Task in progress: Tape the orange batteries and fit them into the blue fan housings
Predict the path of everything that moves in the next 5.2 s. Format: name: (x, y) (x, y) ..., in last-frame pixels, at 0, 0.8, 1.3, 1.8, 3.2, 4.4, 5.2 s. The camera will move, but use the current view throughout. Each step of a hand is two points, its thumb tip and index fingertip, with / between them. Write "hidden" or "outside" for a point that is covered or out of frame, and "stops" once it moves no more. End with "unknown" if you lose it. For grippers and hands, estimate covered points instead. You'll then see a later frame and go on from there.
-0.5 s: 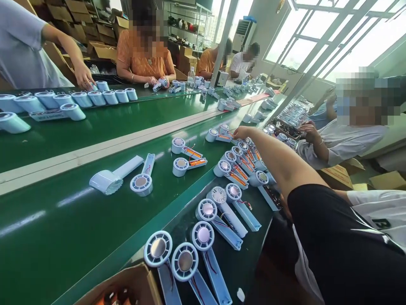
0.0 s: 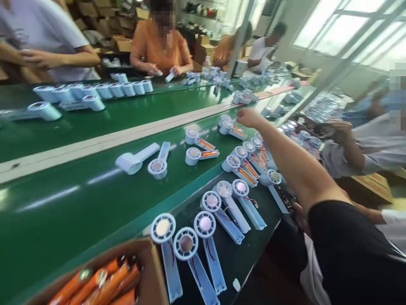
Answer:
orange battery: hidden outside outside (207, 211) (159, 181) (203, 156) (203, 156)
orange battery: hidden hidden hidden hidden hidden (156, 234) (148, 273)
blue fan housing: (135, 159) (135, 159) (135, 159) (135, 159) (151, 180) (193, 154) (193, 154)
right hand: (238, 119)/(238, 119) outside unknown

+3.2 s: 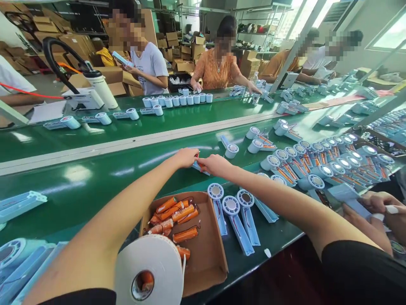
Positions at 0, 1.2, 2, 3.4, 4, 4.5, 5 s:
white tape roll: (147, 275) (129, 302) (111, 281) (191, 247) stops
orange battery: (202, 167) (247, 156) stops
orange battery: hidden (194, 265) (197, 289) (248, 195) (175, 175) (176, 183) (179, 199)
blue fan housing: (198, 164) (234, 150) stops
blue fan housing: hidden hidden hidden (156, 184) (170, 187) (171, 189) (172, 192)
left hand: (199, 162)/(195, 159) outside outside (145, 201)/(151, 189) (173, 185)/(170, 181) (175, 182)/(170, 175) (181, 172)/(174, 170)
right hand: (200, 170)/(197, 163) (202, 253)/(209, 258) (180, 293)/(175, 258) (244, 200)/(248, 178) (177, 178)/(172, 174) (164, 187)/(167, 185) (162, 157)/(173, 175)

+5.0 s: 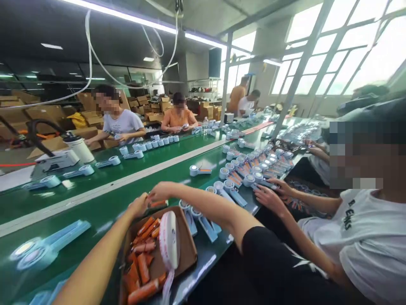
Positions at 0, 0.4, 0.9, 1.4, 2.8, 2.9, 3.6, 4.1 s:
white tape roll: (169, 240) (171, 222) (133, 246) (112, 270) outside outside outside (149, 271)
orange battery: (158, 203) (175, 200) stops
orange battery: hidden hidden hidden (155, 289) (185, 290) (179, 265) (174, 266) (202, 210)
blue fan housing: (154, 205) (167, 203) stops
left hand: (162, 197)/(156, 197) (166, 265)/(182, 254) (133, 276)/(138, 252) outside/(120, 277) outside outside outside (159, 304)/(158, 269)
right hand: (145, 181)/(154, 192) (201, 247)/(202, 250) (186, 276)/(187, 271) outside outside (170, 289)/(177, 286) (165, 295)/(176, 278) (205, 207)/(210, 195)

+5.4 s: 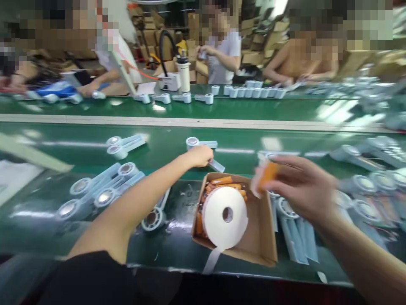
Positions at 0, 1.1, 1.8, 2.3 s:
white tape roll: (226, 215) (237, 221) (165, 203) (134, 223)
orange battery: (266, 176) (250, 177) stops
blue fan housing: (213, 163) (242, 171) stops
left hand: (218, 167)/(216, 163) (217, 227)/(234, 210) (161, 226)/(158, 202) (163, 247)/(157, 224)
right hand: (259, 179)/(266, 162) (259, 188)/(253, 190) outside outside

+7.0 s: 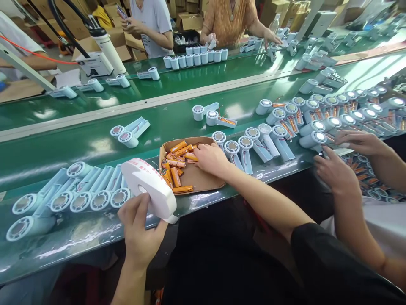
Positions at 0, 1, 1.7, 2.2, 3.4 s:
white tape roll: hidden (156, 190) (154, 189) (163, 183) (171, 161)
orange battery: (192, 157) (195, 165) (197, 182) (297, 111) (219, 106)
blue fan housing: (203, 111) (203, 111) (203, 111) (203, 111) (211, 114)
right hand: (197, 158)/(196, 156) (200, 170)/(199, 162) (192, 195)/(188, 179) (281, 120)/(273, 118) (214, 108)/(214, 101)

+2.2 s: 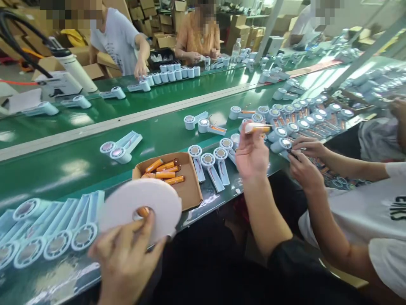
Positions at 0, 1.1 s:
white tape roll: (140, 212) (149, 184)
orange battery: (258, 129) (196, 123)
blue fan housing: (194, 120) (189, 133)
left hand: (156, 228)/(154, 208) (186, 131)/(182, 129)
right hand: (245, 138)/(240, 135) (191, 126)/(190, 119)

